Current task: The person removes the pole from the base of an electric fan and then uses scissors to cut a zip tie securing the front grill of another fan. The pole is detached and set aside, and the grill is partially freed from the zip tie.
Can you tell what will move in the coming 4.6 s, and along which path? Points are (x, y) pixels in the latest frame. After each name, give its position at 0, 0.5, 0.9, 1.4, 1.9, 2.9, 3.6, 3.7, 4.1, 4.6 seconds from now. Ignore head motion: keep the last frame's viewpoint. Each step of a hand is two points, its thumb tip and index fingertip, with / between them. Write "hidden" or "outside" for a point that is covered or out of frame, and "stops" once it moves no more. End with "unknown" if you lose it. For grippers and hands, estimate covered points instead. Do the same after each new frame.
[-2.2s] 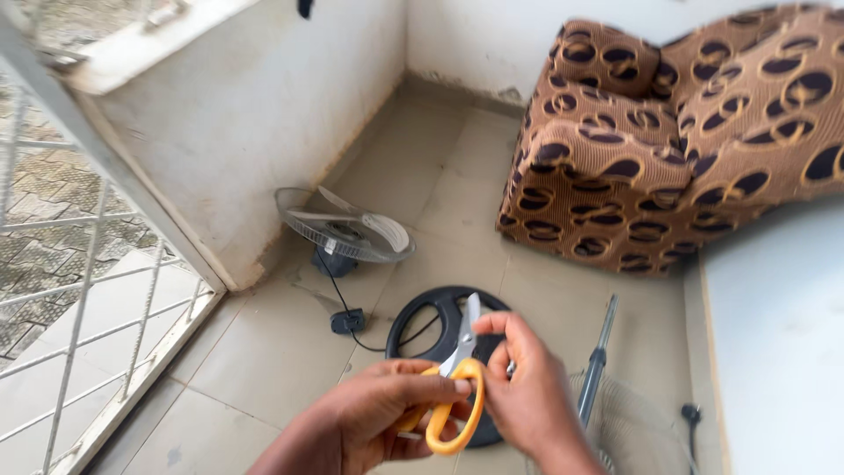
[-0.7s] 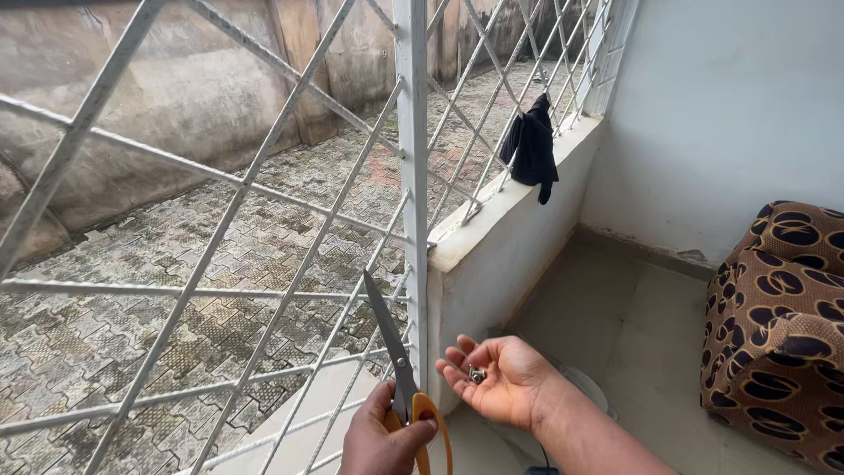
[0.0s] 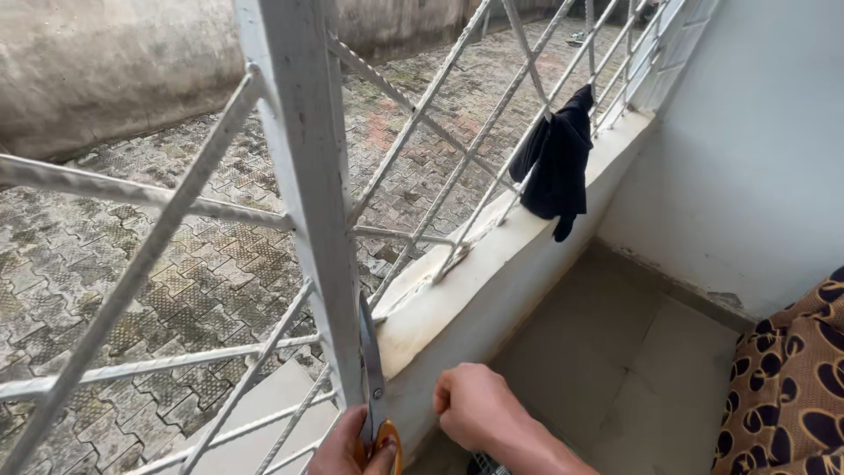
orange-handled scissors: (377, 402) (381, 432) (387, 427) (401, 425) (404, 421) (405, 428) (447, 433) (480, 472) outside outside
left hand: (394, 433)/(385, 402) (401, 443)/(390, 422) (403, 464)/(395, 441) (413, 459)/(404, 438) (416, 460)/(407, 435) (419, 466)/(411, 444) outside/(444, 449) outside outside outside
right hand: (449, 405)/(443, 397) (395, 336)/(389, 326) (404, 338)/(401, 308) (420, 336)/(423, 285) (427, 339)/(443, 290) (432, 329)/(437, 309) (498, 402)/(477, 412) (505, 452)/(485, 457) outside outside

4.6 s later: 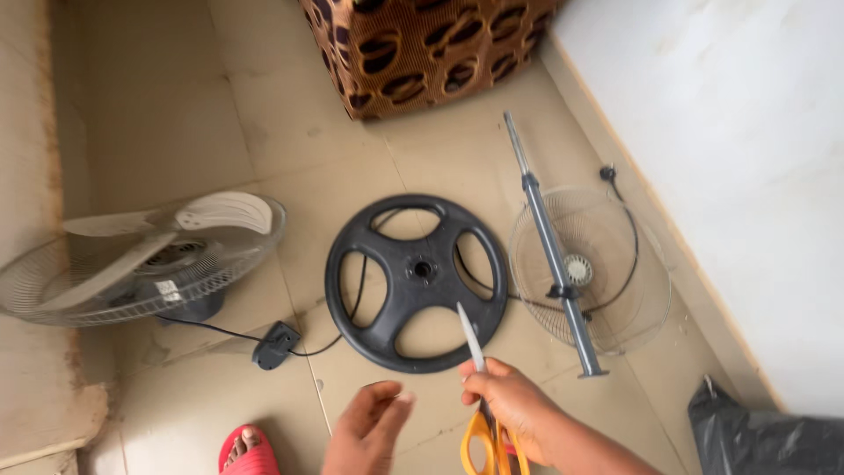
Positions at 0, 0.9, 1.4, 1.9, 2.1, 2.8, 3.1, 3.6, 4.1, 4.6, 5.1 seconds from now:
orange-handled scissors: (485, 396) (401, 368) (445, 337) (483, 310) (539, 302) (573, 314) (553, 305) (447, 282) (337, 309) (399, 342) (625, 366)
round black fan base: (418, 280) (500, 258) (538, 271) (679, 258) (721, 233) (736, 227) stops
fan head with motor, blades and wire grill: (158, 264) (158, 264) (158, 264) (158, 264) (158, 264) (158, 264) (158, 264) (158, 264) (158, 264) (299, 289) (498, 310)
left hand: (410, 392)/(402, 382) (396, 341)/(400, 344) (434, 325)/(430, 328) (520, 312)/(509, 313) (560, 307)/(549, 307) (572, 297)/(573, 295) (538, 296)/(533, 296) (308, 317)/(323, 336) (242, 323)/(223, 352) (297, 338)/(288, 341) (444, 328)/(441, 338)
right hand: (464, 390)/(458, 381) (477, 295)/(491, 300) (504, 336)/(506, 326) (653, 287)/(641, 302) (699, 250)/(692, 265) (660, 294)/(631, 295) (573, 293)/(552, 291) (415, 265)/(420, 278) (321, 271)/(329, 290) (402, 315)/(401, 323) (587, 342)/(613, 322)

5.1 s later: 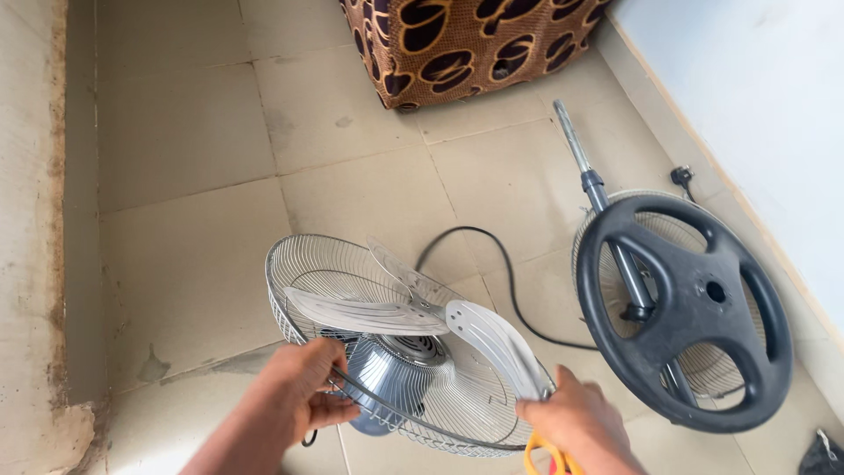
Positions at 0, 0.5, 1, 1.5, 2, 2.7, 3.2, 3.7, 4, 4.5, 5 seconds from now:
orange-handled scissors: (549, 442) (477, 457) (428, 387) (463, 358) (523, 431) (473, 432) (463, 428) (470, 452) (462, 401) (480, 400) (444, 414)
fan head with motor, blades and wire grill: (402, 354) (390, 365) (379, 357) (371, 350) (373, 355) (354, 370) (360, 361) (373, 366) (376, 359) (368, 359) (367, 363)
left hand: (344, 360)/(339, 371) (323, 370)/(317, 377) (335, 340)/(301, 353) (450, 404)/(367, 334) (455, 402)/(371, 322) (448, 450)/(378, 361) (458, 432)/(370, 351) (461, 439)/(372, 349) (446, 448)/(376, 349) (424, 437)/(367, 336) (441, 391)/(369, 347)
right hand: (512, 405)/(548, 386) outside/(446, 474) (397, 405)/(409, 412) (428, 321)/(407, 330) (527, 435)/(505, 420) (477, 453)/(457, 422) (460, 426)/(442, 418) (451, 413)/(448, 385) (466, 421)/(435, 388) (453, 398)/(455, 403) (429, 412)/(435, 386)

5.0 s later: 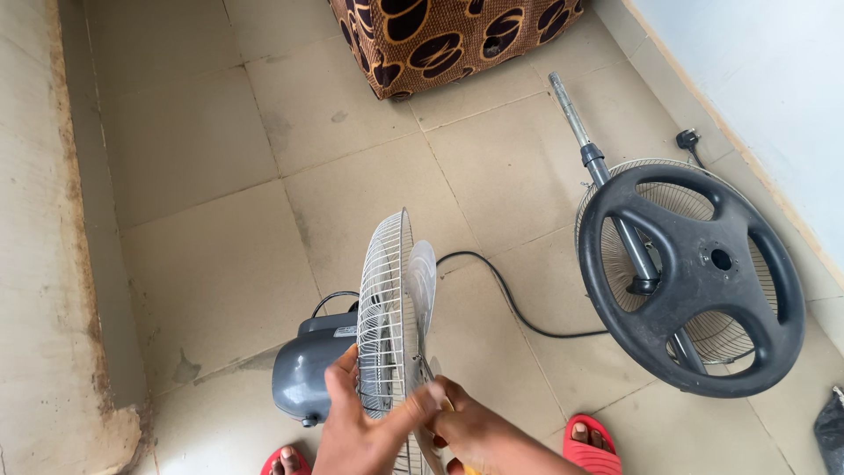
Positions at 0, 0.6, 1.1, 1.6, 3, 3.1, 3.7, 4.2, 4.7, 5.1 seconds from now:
orange-handled scissors: (442, 402) (450, 422) (454, 417) (458, 434) (467, 435) (468, 435) (473, 430) (483, 439) (489, 415) (492, 411)
fan head with motor, blades and wire grill: (372, 354) (369, 349) (377, 356) (393, 362) (403, 366) stops
left hand: (425, 387)/(359, 346) (390, 424)/(340, 343) (404, 441)/(352, 356) (436, 452)/(371, 370) (430, 439)/(388, 375) (430, 441)/(389, 374) (434, 444)/(394, 378) (446, 463)/(394, 375) outside/(395, 373) outside/(396, 370)
right hand: (425, 402)/(434, 375) (430, 403)/(433, 405) (442, 392)/(442, 414) (445, 397)/(438, 428) (455, 401)/(454, 450) (454, 400)/(453, 451) (458, 394)/(453, 443) (478, 427)/(477, 432) (497, 412)/(491, 401) (495, 420)/(499, 384)

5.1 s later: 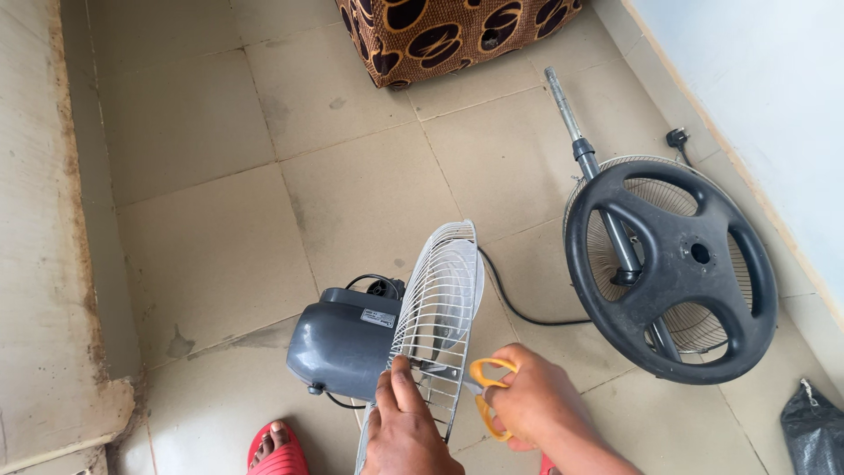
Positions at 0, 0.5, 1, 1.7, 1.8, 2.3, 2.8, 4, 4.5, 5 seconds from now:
orange-handled scissors: (485, 391) (488, 386) (494, 386) (485, 370) (486, 371) (488, 386) (492, 394) (490, 392) (486, 391) (478, 387)
fan head with motor, blades and wire grill: (400, 343) (402, 343) (403, 346) (400, 349) (401, 346) (402, 349) (403, 350) (406, 349) (410, 349) (413, 358)
left hand: (443, 455)/(394, 351) (440, 452)/(394, 352) (438, 450)/(395, 352) (443, 457)/(399, 357) (443, 457)/(398, 357) (446, 457)/(399, 359) (442, 454)/(398, 360) (456, 460)/(404, 363) (460, 452)/(410, 364) (425, 424)/(410, 382)
right hand: (488, 398)/(492, 365) (489, 380)/(495, 380) (489, 369)/(500, 379) (477, 356)/(475, 360) (484, 364)/(479, 365) (488, 366)/(481, 373) (509, 383)/(485, 390) (497, 378)/(484, 385) (487, 391)/(470, 394) (500, 404)/(474, 390)

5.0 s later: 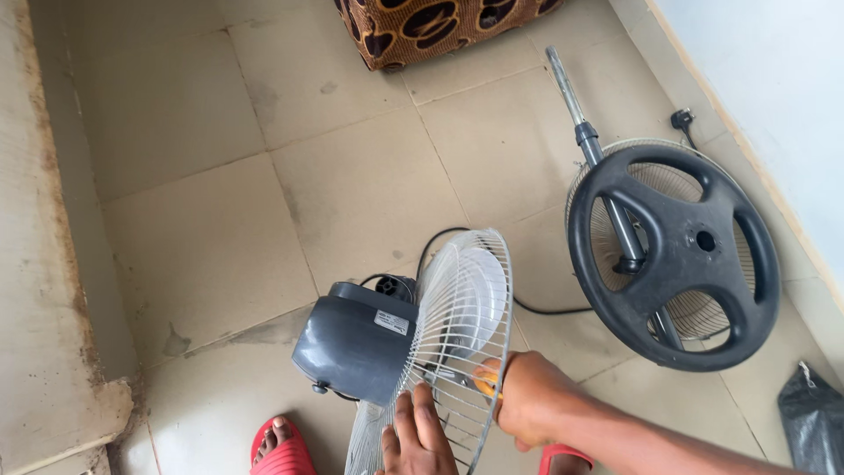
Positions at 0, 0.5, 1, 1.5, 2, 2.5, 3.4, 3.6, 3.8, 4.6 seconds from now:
orange-handled scissors: (481, 381) (475, 376) (481, 374) (490, 393) (464, 408) (461, 412) (461, 407) (459, 408) (463, 417) (492, 385)
fan head with motor, blades and wire grill: (415, 351) (399, 341) (406, 343) (398, 339) (382, 343) (400, 347) (406, 354) (407, 357) (403, 366) (398, 358)
left hand: (427, 417)/(412, 374) (407, 427)/(380, 359) (407, 425)/(395, 360) (414, 447)/(389, 353) (410, 455)/(358, 365) (459, 428)/(385, 370) (459, 421)/(400, 381) (423, 425)/(404, 400) (413, 433)/(405, 420) (405, 428)/(395, 409)
right hand: (504, 399)/(478, 384) (511, 398)/(477, 375) (494, 392)/(477, 377) (497, 403)/(485, 393) (485, 404)/(479, 409) (480, 405)/(471, 410) (483, 401)/(473, 399) (484, 403)/(474, 400) (480, 419)/(467, 409) (516, 395)/(478, 383)

